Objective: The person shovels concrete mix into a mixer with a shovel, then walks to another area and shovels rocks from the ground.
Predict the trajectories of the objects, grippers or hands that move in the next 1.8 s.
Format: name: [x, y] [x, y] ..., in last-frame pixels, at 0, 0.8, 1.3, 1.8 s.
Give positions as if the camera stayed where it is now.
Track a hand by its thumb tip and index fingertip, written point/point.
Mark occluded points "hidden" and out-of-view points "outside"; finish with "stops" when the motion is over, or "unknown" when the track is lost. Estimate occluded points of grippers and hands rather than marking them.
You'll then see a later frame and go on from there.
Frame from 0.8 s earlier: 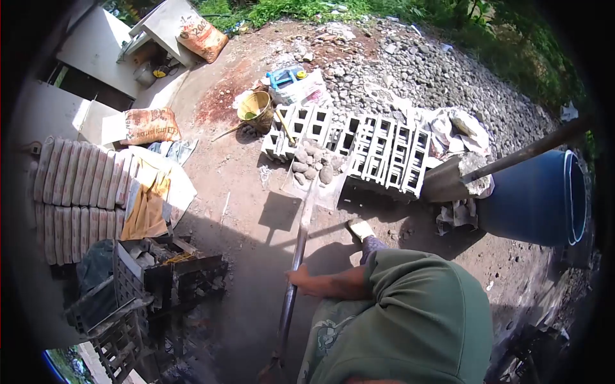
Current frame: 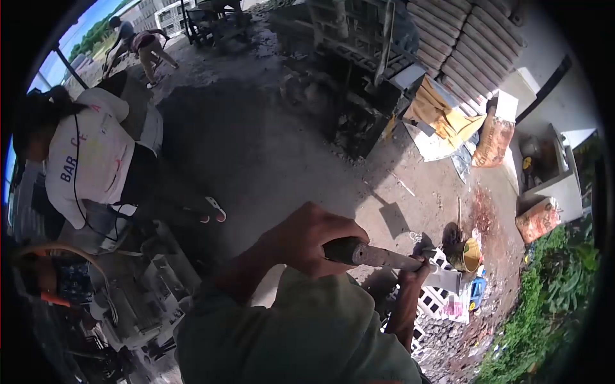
metal shovel with D-shaped handle: [402, 262] [221, 99] [171, 6] [171, 81]
left hand: [345, 261]/[358, 239] [203, 81]/[196, 60] outside [144, 67]/[143, 71]
right hand: [425, 255]/[423, 259] [227, 108]/[225, 111] [186, 41]/[180, 49] [336, 135]/[338, 137]

